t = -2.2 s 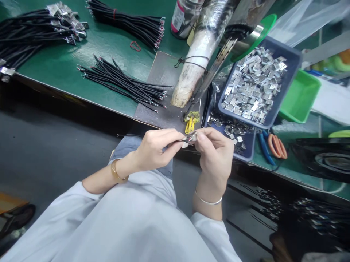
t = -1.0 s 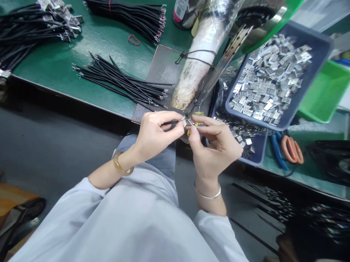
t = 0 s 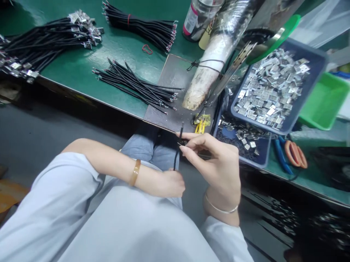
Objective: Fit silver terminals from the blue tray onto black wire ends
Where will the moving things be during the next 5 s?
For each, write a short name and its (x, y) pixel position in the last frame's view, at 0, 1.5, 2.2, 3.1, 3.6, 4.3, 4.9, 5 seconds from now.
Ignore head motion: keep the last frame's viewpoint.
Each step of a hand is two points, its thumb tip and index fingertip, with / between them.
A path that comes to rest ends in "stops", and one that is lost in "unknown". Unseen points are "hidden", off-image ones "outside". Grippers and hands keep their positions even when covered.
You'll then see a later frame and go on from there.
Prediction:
black wire: (177, 153) (152, 243) (163, 132) (165, 137) (177, 135) (174, 134) (173, 139) (172, 139)
silver terminal: hidden (158, 185) hidden hidden hidden hidden (139, 146) (140, 144)
silver terminal: hidden hidden hidden hidden (201, 134) (203, 130) (195, 129) (194, 130)
thin silver solder wire: (181, 145) (274, 137) hidden hidden hidden hidden hidden hidden
left hand: (166, 183)/(164, 190) (142, 258)/(148, 242) (178, 135)/(178, 130) (195, 138)/(182, 135) (197, 136)/(191, 141) (205, 131)/(190, 135) (198, 136)/(193, 144) (193, 136)/(193, 143)
right hand: (182, 145)/(190, 154) (277, 136)/(281, 135) (256, 128)/(261, 135) (272, 96)/(281, 106) (198, 134)/(204, 141) (208, 135)/(209, 138) (198, 135)/(197, 135) (197, 136)/(196, 136)

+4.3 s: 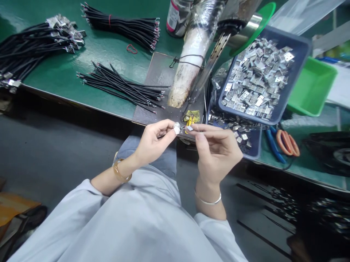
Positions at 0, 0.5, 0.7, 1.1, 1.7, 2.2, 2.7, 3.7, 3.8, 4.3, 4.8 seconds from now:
black wire: (161, 134) (161, 139) (161, 139) (166, 141) (160, 132) (164, 126) (166, 119) (165, 121) (165, 123) (164, 133) (163, 128)
silver terminal: hidden (127, 149) (129, 147) (130, 149) hidden hidden hidden hidden hidden (122, 134) (124, 133)
silver terminal: (189, 128) (182, 127) (182, 128) (185, 127) (188, 128) (187, 122) (189, 115) (187, 119) (186, 121) (186, 130) (185, 127)
left hand: (190, 129)/(178, 134) (185, 134)/(182, 143) (181, 135)/(182, 142) (185, 138)/(182, 144) (189, 131)/(179, 135) (187, 125)/(181, 130) (188, 115)/(182, 123) (178, 121)/(182, 126) (178, 122)/(182, 127) (179, 133)/(180, 139) (174, 128)/(179, 132)
right hand: (195, 133)/(196, 136) (186, 133)/(184, 133) (186, 134)/(184, 134) (185, 137)/(184, 137) (194, 133)/(194, 134) (185, 131)/(185, 134) (186, 125)/(186, 129) (184, 123)/(185, 128) (182, 126)/(184, 132) (190, 126)/(192, 130) (188, 130)/(189, 133)

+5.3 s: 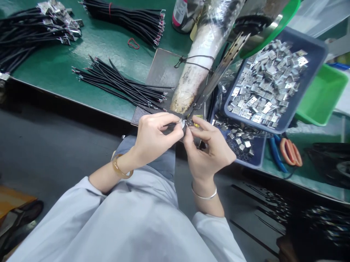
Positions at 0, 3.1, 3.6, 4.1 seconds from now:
black wire: (167, 126) (63, 93) (8, 41) hidden
left hand: (178, 124)/(182, 128) (104, 37)/(111, 31) (26, 27)/(23, 31) (118, 89)/(118, 95)

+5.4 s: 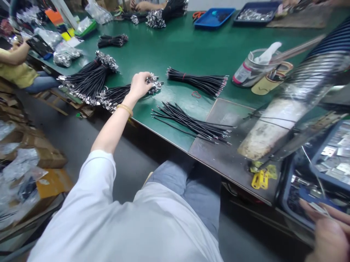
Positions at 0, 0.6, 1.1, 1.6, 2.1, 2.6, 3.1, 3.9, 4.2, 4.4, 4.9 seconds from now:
black wire: hidden hidden hidden (234, 182) (235, 184) (228, 184) (226, 184) (229, 170) (233, 165) (235, 164) (232, 164)
silver terminal: hidden hidden (334, 207) (259, 181) (259, 183) (269, 185) (251, 187) (258, 175) (261, 171) (262, 168) (260, 170)
thin silver solder wire: hidden hidden (323, 177) hidden hidden hidden hidden (261, 180) (265, 176) hidden hidden
left hand: (149, 86)/(147, 84) (157, 86)/(149, 81) (165, 86)/(167, 86) (290, 204)/(252, 193) (290, 206)/(247, 199) (271, 206)/(250, 197) (254, 197)/(248, 197) (256, 179)/(249, 181) (263, 174)/(257, 177) (267, 173)/(258, 176) (256, 172)/(253, 177)

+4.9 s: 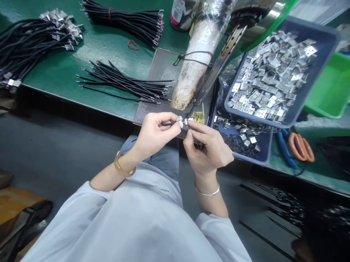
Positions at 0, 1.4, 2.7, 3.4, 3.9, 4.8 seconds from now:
black wire: (166, 124) (167, 124) (161, 137) (159, 152) (163, 137) (167, 137)
silver terminal: (186, 122) (188, 123) (192, 137) (184, 171) (191, 134) (194, 133)
thin silver solder wire: hidden hidden hidden (248, 121) (242, 124) (232, 128)
left hand: (183, 124)/(183, 130) (181, 125)/(185, 128) (180, 138)/(176, 142) (183, 171)/(174, 166) (193, 139)/(180, 139) (187, 138)/(178, 139)
right hand: (187, 129)/(185, 135) (187, 126)/(189, 132) (200, 138)/(199, 140) (229, 128)/(229, 134) (238, 130)/(240, 134) (226, 128)/(226, 130)

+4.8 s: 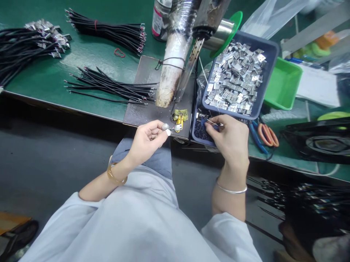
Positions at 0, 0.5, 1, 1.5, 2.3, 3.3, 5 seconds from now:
black wire: (155, 134) (156, 140) (157, 142) (153, 130) (155, 123) (156, 125) hidden
silver terminal: hidden (179, 133) (180, 129) (171, 126) (172, 118) (171, 122) hidden
thin silver solder wire: (212, 123) hidden hidden hidden hidden hidden (191, 129)
left hand: (172, 133)/(165, 135) (170, 136)/(166, 142) (170, 138)/(170, 144) (166, 128)/(170, 129) (166, 119)/(171, 123) (166, 121)/(169, 125) (168, 158)/(171, 157)
right hand: (207, 124)/(207, 126) (184, 130)/(178, 134) (178, 131)/(179, 141) (175, 130)/(178, 132) (174, 121)/(173, 125) (173, 125)/(173, 128) (180, 146)/(186, 156)

